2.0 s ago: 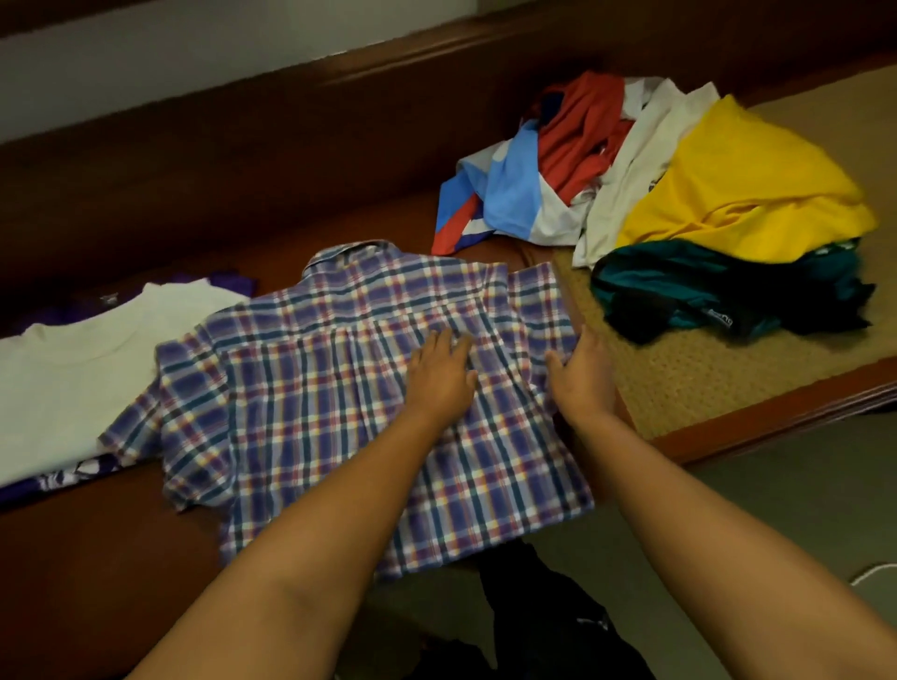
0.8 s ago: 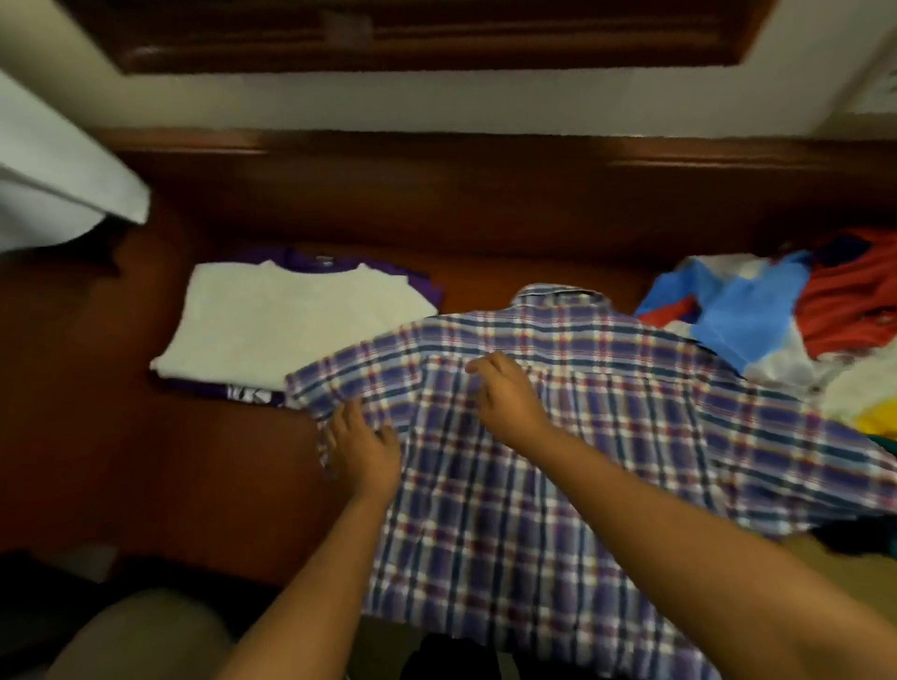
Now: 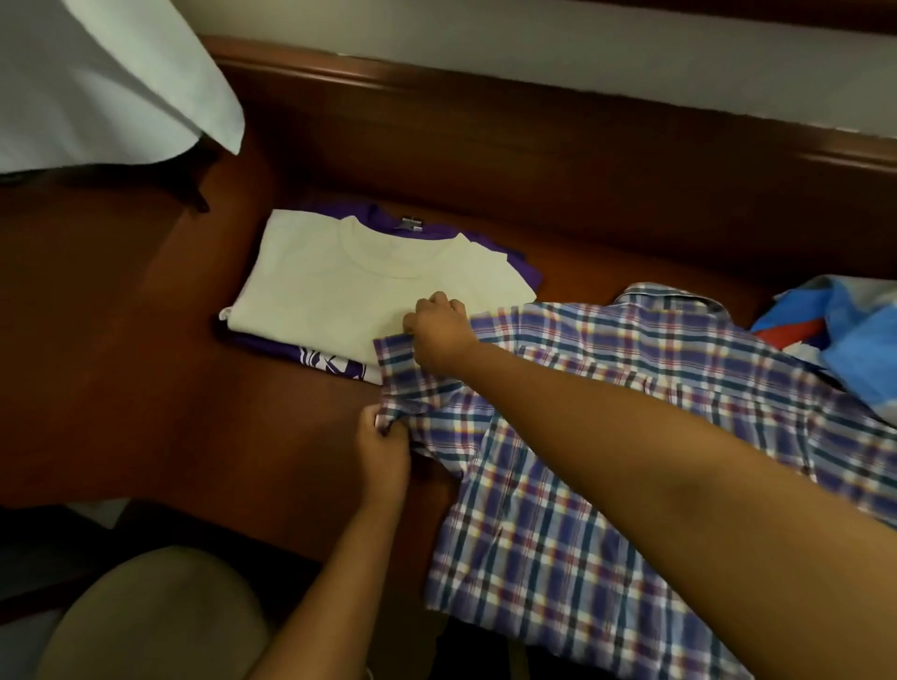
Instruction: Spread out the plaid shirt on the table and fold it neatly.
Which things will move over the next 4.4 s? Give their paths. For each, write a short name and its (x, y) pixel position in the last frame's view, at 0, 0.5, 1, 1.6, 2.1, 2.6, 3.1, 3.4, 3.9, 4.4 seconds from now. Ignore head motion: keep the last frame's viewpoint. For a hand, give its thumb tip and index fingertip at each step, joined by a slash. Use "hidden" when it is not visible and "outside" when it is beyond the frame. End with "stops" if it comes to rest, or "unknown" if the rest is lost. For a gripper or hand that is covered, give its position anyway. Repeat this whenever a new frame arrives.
purple plaid shirt: (631, 484) (682, 519) (682, 512) (676, 513) (667, 472) (678, 442) (662, 452) (659, 452) (667, 446) (667, 447)
left hand: (398, 423)/(397, 410) (624, 505)/(622, 465) (542, 336)/(554, 309) (562, 307)/(563, 304) (663, 276)/(651, 272) (699, 269)/(698, 282) (650, 286)/(658, 266) (637, 332)/(636, 298) (657, 289)/(649, 300) (635, 300)/(636, 281)
right hand: (419, 337)/(409, 320) (645, 342)/(631, 336) (603, 426)/(623, 436) (659, 436)/(676, 408) (759, 299)/(739, 299) (719, 291)/(729, 311) (740, 311)/(737, 283) (714, 337)/(710, 321) (707, 307)/(715, 316) (734, 327)/(739, 289)

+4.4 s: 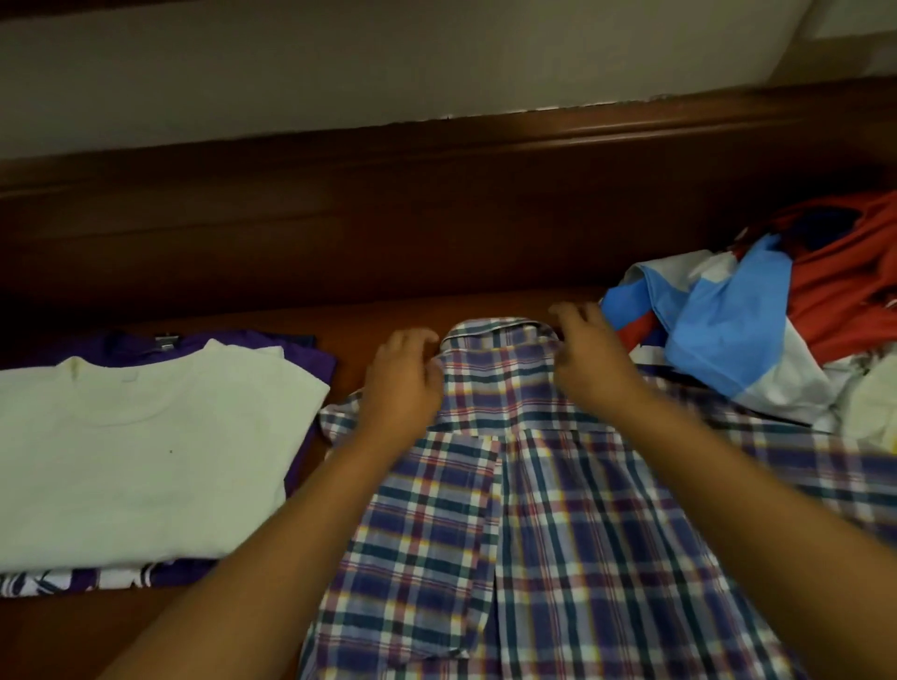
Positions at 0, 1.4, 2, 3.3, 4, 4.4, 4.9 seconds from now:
purple plaid shirt: (533, 533) (548, 648) (552, 664) outside outside outside outside
left hand: (437, 357)/(434, 332) (358, 405)/(359, 406) (367, 560)/(354, 526) outside outside outside outside
right hand: (559, 351)/(550, 306) (509, 475)/(510, 482) (557, 558)/(567, 508) outside outside outside outside

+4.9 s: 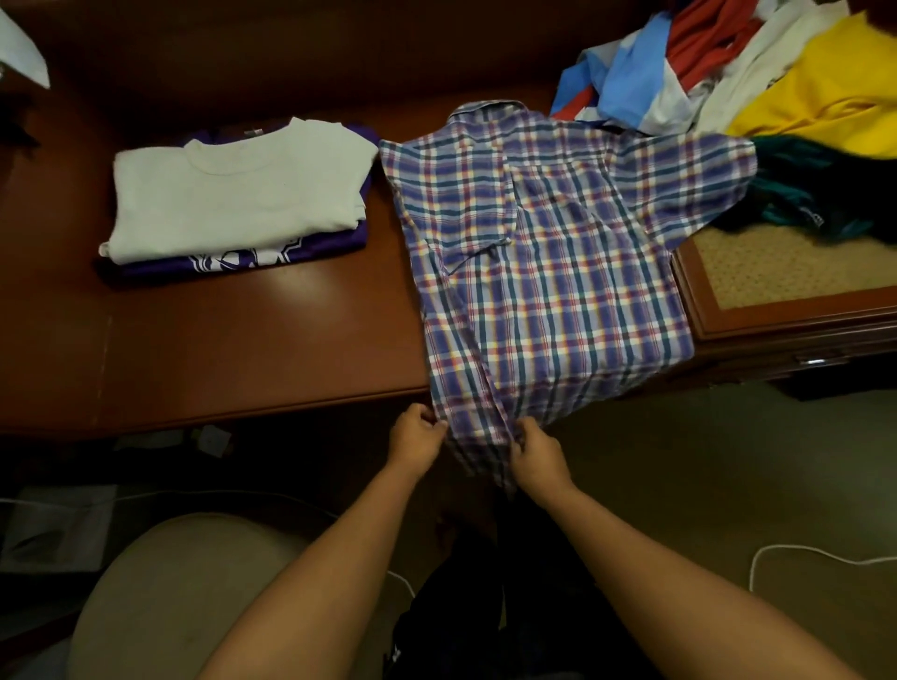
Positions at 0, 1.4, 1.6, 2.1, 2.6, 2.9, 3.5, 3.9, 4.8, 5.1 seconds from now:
purple plaid shirt: (540, 266) (543, 260) (535, 260) (532, 262) (552, 244) (571, 240) (577, 228) (520, 243) (512, 275) (512, 268)
left hand: (443, 422)/(437, 419) (435, 226)/(420, 197) (440, 222)/(422, 197) (522, 190)/(515, 175) (697, 131)/(705, 127) (707, 154)/(708, 147) (668, 92)/(684, 86) (538, 104)/(539, 95) (512, 189)/(502, 196) (497, 169)/(498, 157)
right hand: (513, 440)/(510, 428) (507, 168)/(506, 155) (510, 160)/(508, 151) (622, 170)/(615, 177) (737, 194)/(736, 205) (729, 195)/(739, 199) (724, 143)/(720, 131) (559, 172)/(544, 158) (589, 136)/(583, 139) (596, 110)/(590, 119)

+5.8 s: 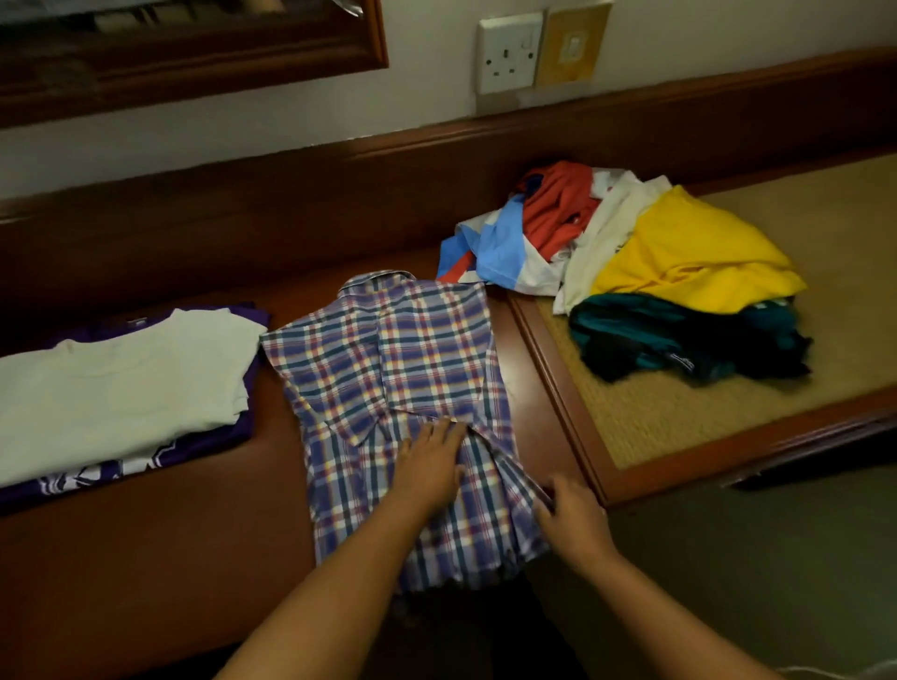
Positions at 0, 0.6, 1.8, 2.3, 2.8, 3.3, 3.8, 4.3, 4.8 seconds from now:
purple plaid shirt: (406, 435) (413, 459) (408, 478) (414, 464) (416, 462) (420, 482) (425, 507) (431, 588) (432, 627)
left hand: (463, 460)/(462, 414) (469, 467)/(466, 414) (492, 626)/(501, 605) (455, 661)/(454, 633) (386, 631)/(339, 617) (387, 658)/(382, 648) outside outside outside
right hand: (534, 503)/(541, 493) (548, 545)/(552, 551) (529, 642)/(500, 602) (576, 597)/(564, 585) (516, 577)/(526, 546) (529, 643)/(520, 626) outside/(540, 668) outside outside

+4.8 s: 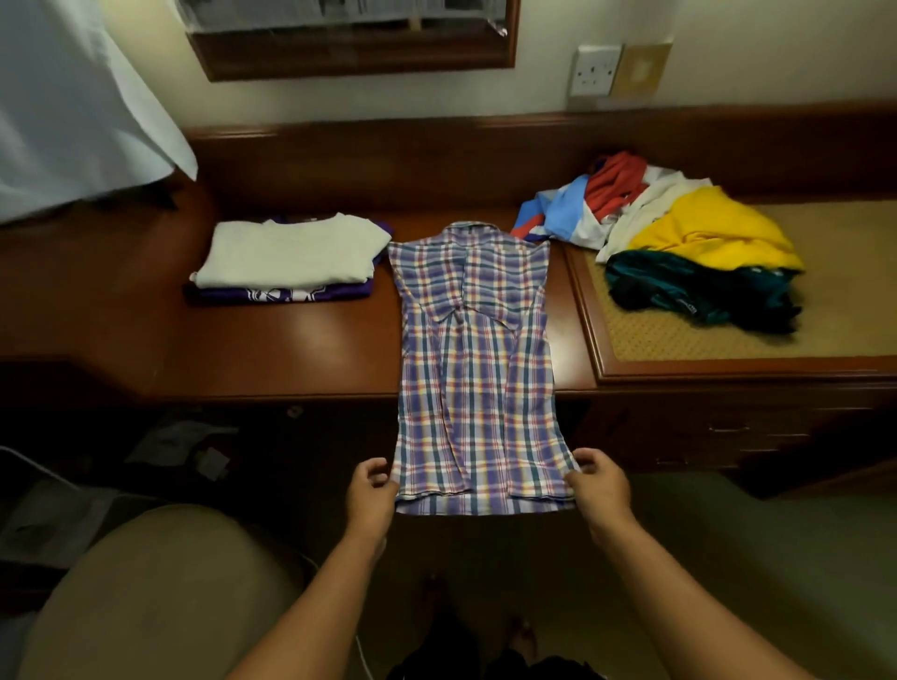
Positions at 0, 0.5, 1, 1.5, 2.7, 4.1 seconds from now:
purple plaid shirt: (474, 365) (466, 333) (468, 312) (472, 303) (469, 295) (470, 289)
left hand: (396, 478)/(385, 460) (384, 400)/(398, 385) (397, 320)/(405, 320) (400, 308)/(399, 307) (429, 315)/(428, 301) (407, 335)/(407, 326)
right hand: (570, 470)/(576, 450) (565, 391)/(565, 377) (550, 326)/(541, 312) (536, 288)/(535, 284) (510, 329)/(532, 330) (522, 328)/(518, 323)

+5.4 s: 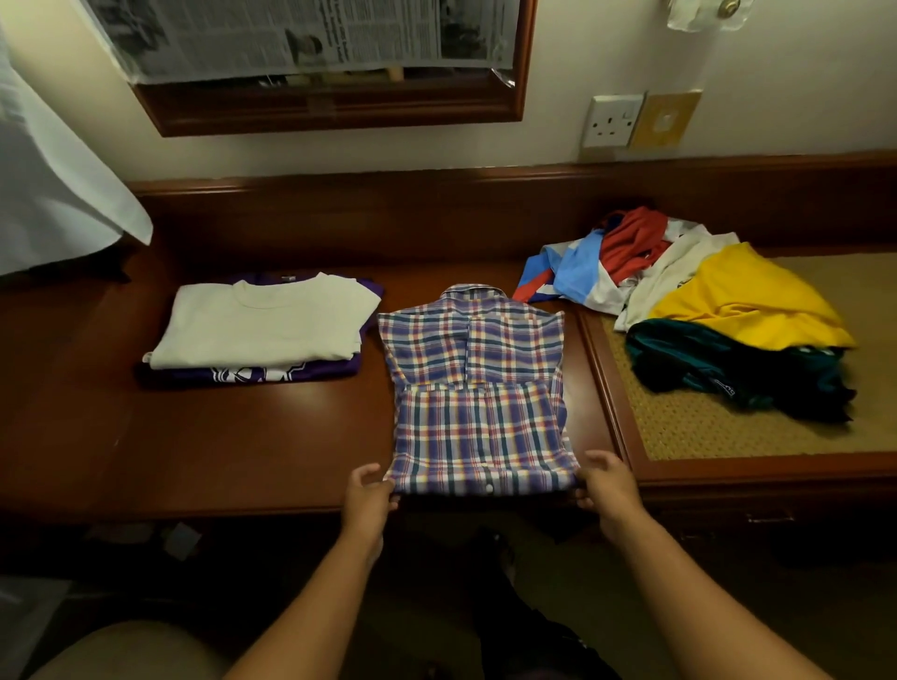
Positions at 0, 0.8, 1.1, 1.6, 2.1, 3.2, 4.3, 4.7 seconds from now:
purple plaid shirt: (476, 395) (481, 342) (478, 334) (475, 341) (474, 339) (474, 350) (482, 353) (482, 353)
left hand: (392, 481)/(382, 466) (394, 315)/(398, 315) (393, 293)/(394, 298) (406, 317)/(391, 314) (409, 345)/(412, 353) (405, 386)/(401, 386) (458, 355)/(439, 339) (460, 338)/(444, 316)
right hand: (578, 471)/(580, 456) (563, 311)/(554, 313) (550, 288)/(543, 294) (540, 302)/(546, 297) (543, 325)/(537, 329) (549, 357)/(545, 351) (506, 347)/(514, 330) (477, 335)/(485, 314)

